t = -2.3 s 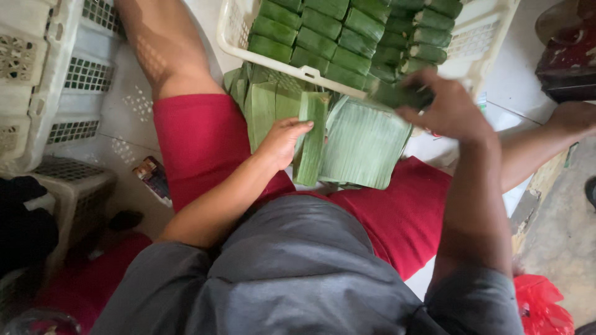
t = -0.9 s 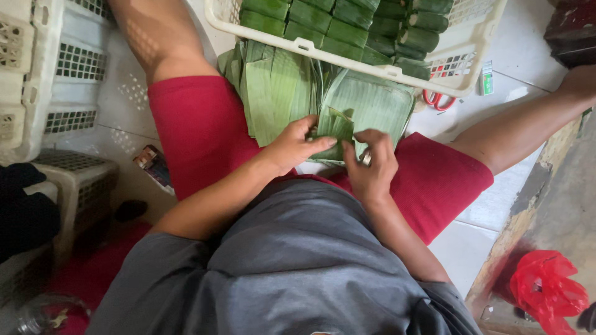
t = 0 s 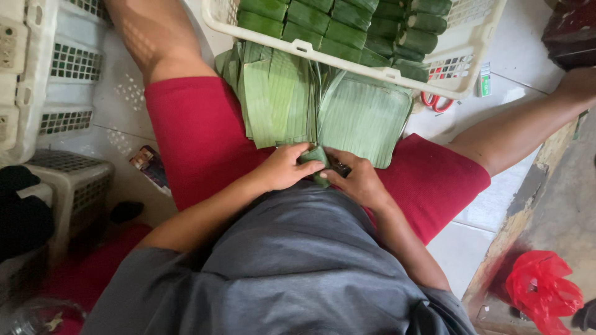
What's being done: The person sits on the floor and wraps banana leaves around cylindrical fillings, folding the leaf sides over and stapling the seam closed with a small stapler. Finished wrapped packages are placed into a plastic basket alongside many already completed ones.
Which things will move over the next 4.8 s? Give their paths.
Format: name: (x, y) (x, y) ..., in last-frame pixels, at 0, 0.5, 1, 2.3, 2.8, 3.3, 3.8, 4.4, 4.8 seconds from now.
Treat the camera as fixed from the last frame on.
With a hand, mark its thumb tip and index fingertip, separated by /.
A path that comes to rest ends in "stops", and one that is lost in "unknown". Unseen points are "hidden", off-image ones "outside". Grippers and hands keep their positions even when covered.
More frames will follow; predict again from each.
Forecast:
short dark green leaf-wrapped roll: (316, 162) (356, 114) (378, 112) hidden hidden hidden hidden hidden hidden
narrow banana leaf strips: (316, 160) (356, 114) (378, 112) hidden hidden hidden hidden hidden hidden
wide banana leaf wrapper: (363, 116) (363, 116) (366, 120) (338, 131) (330, 121) (336, 129) (326, 158) (312, 172) (310, 173)
small teal stapler: (339, 168) (361, 151) (376, 149) (356, 162) (350, 147) (356, 148) (354, 162) (350, 167) (349, 163)
left hand: (321, 165)/(318, 155) (352, 104)/(353, 90) (351, 106)/(345, 81) (340, 139)/(342, 122) (335, 137)/(335, 102) (327, 137)/(333, 114) (334, 145)/(333, 123) (326, 133)/(328, 126) (320, 133)/(326, 128)
right hand: (326, 172)/(329, 150) (353, 105)/(356, 103) (376, 98)/(375, 96) (349, 137)/(346, 126) (331, 142)/(342, 114) (335, 146)/(345, 124) (339, 132)/(337, 120) (341, 131)/(343, 129) (335, 142)/(337, 131)

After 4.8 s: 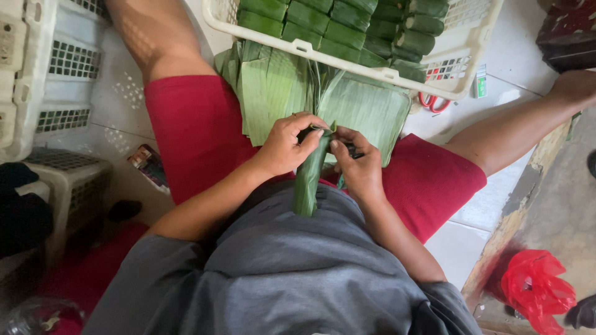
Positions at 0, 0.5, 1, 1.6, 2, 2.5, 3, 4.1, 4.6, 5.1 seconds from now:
wide banana leaf wrapper: (311, 171) (311, 169) (309, 171) (312, 169) (298, 164) (293, 177) (293, 181) (312, 144) (333, 140) (326, 164)
small teal stapler: (347, 163) (350, 149) (343, 150) (350, 145) (335, 179) (336, 167) (334, 166) (374, 137) (355, 170) (359, 166)
left hand: (319, 132)/(325, 127) (311, 127)/(317, 128) (316, 135)/(317, 131) (315, 127)/(324, 135) (313, 123)/(319, 133) (319, 144)/(318, 145) (322, 149)/(321, 148) (293, 105)/(325, 114) (334, 154)/(325, 118) (331, 147)/(326, 138)
right hand: (334, 142)/(336, 130) (329, 142)/(329, 136) (327, 141)/(328, 136) (331, 133)/(334, 132) (334, 152)/(330, 146) (320, 178)/(333, 143) (319, 175)/(332, 145) (352, 137)/(363, 111) (340, 165)/(346, 153) (339, 152)/(343, 141)

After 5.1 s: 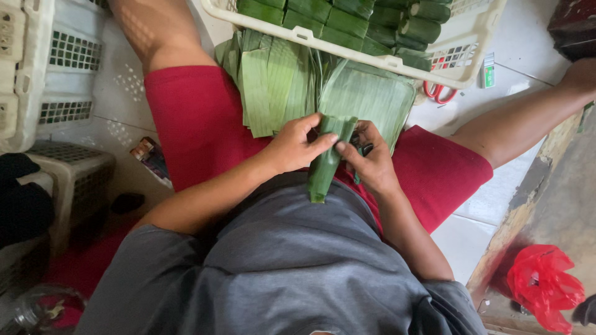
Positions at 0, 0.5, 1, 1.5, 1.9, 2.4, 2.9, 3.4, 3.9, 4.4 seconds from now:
wide banana leaf wrapper: (328, 156) (320, 173) (322, 169) (321, 173) (325, 161) (306, 165) (303, 171) (307, 148) hidden hidden
small teal stapler: (361, 158) (354, 161) (354, 162) (351, 160) (354, 158) (336, 163) (331, 163) (369, 142) (346, 133) (300, 106)
left hand: (333, 139)/(328, 130) (321, 150)/(327, 146) (323, 159)/(316, 140) (330, 158)/(324, 150) (322, 128)/(330, 137) (317, 137)/(318, 140) (322, 146)/(320, 145) (309, 119)/(324, 127) outside/(1, 11) (272, 107)/(274, 88)
right hand: (341, 144)/(346, 133) (338, 152)/(338, 145) (336, 155)/(337, 151) (333, 154)/(337, 147) (345, 137)/(344, 137) (322, 169)/(334, 136) (317, 171)/(330, 145) (355, 147)/(359, 131) (330, 128)/(335, 119) (276, 94)/(284, 77)

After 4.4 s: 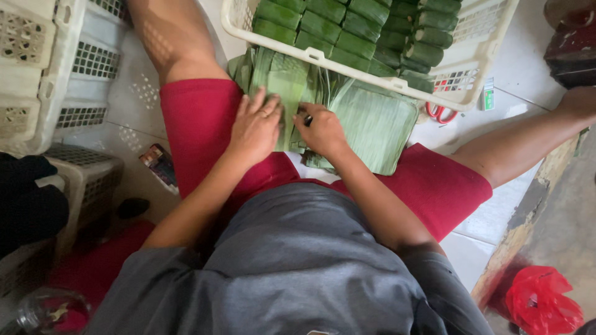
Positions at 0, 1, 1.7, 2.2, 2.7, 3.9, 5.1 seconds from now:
small teal stapler: (306, 120) (348, 162) (349, 141) (341, 152) hidden hidden hidden
short dark green leaf-wrapped roll: (425, 53) (425, 53) (425, 53) (425, 53) (421, 53) (330, 132) (326, 153)
narrow banana leaf strips: (284, 98) (325, 137) (326, 129) (315, 134) (314, 119) (324, 144) (330, 142)
left hand: (280, 120)/(282, 102) (309, 109)/(307, 91) (326, 117)/(328, 108) (310, 122)/(321, 106) (306, 98)/(319, 82) (324, 114)/(331, 109) (322, 135)/(328, 134)
right hand: (284, 108)/(293, 93) (326, 144)/(325, 137) (327, 134)/(341, 121) (316, 119)/(311, 110) (425, 54)/(424, 43) (344, 143)/(350, 125) (328, 166)/(334, 149)

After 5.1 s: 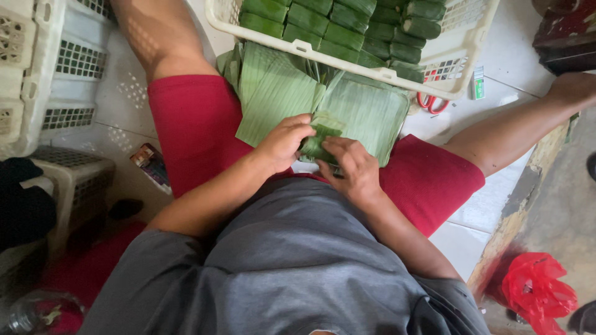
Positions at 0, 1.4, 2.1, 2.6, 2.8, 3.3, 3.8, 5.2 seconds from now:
small teal stapler: hidden (376, 149) (374, 154) (354, 158) (359, 156) (367, 157) (342, 162) (360, 148)
short dark green leaf-wrapped roll: (319, 147) (374, 115) (371, 120) (344, 127) (351, 121) (364, 122) (333, 127) hidden
narrow banana leaf strips: (322, 136) (374, 116) (371, 120) (343, 127) (351, 121) (363, 122) (332, 127) hidden
wide banana leaf wrapper: (366, 114) (358, 116) (355, 121) (368, 108) (353, 117) (330, 115) (322, 127) (338, 123)
left hand: (314, 129)/(320, 128) (341, 117)/(347, 100) (366, 113)/(355, 107) (340, 99)/(364, 114) (332, 103)/(341, 106) (309, 99)/(323, 97) (314, 119)/(325, 102) (334, 144)/(334, 116)
right hand: (321, 160)/(326, 143) (376, 103)/(375, 103) (373, 108)/(373, 108) (353, 122)/(348, 112) (359, 116)/(357, 113) (371, 122)/(372, 113) (338, 134)/(343, 120) (353, 136)/(350, 110)

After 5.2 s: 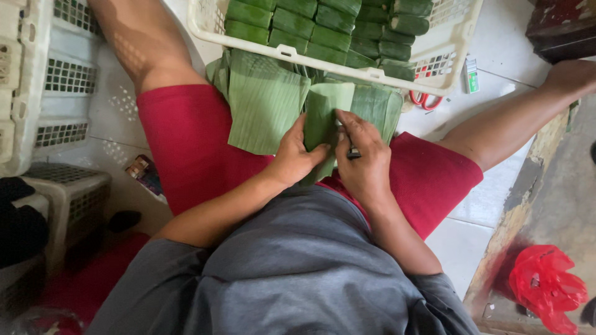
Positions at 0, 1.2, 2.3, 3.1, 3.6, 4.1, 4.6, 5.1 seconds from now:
small teal stapler: (352, 149) (364, 155) (345, 169) (348, 162) (350, 148) (350, 145) (334, 179) (331, 167)
wide banana leaf wrapper: (322, 128) (324, 145) (318, 171) (317, 168) (316, 174) (306, 159) (295, 169) (289, 179)
left hand: (327, 146)/(326, 118) (330, 150)/(324, 126) (324, 132)/(327, 129) (318, 127)/(326, 128) (327, 140)/(321, 138) (315, 118)/(326, 133) (312, 130)/(320, 139) (315, 147)/(317, 148)
right hand: (345, 138)/(340, 112) (343, 146)/(349, 125) (344, 133)/(347, 131) (336, 141)/(336, 135) (335, 141)/(337, 133) (336, 125)/(338, 124) (338, 151)/(330, 146) (315, 179)/(327, 146)

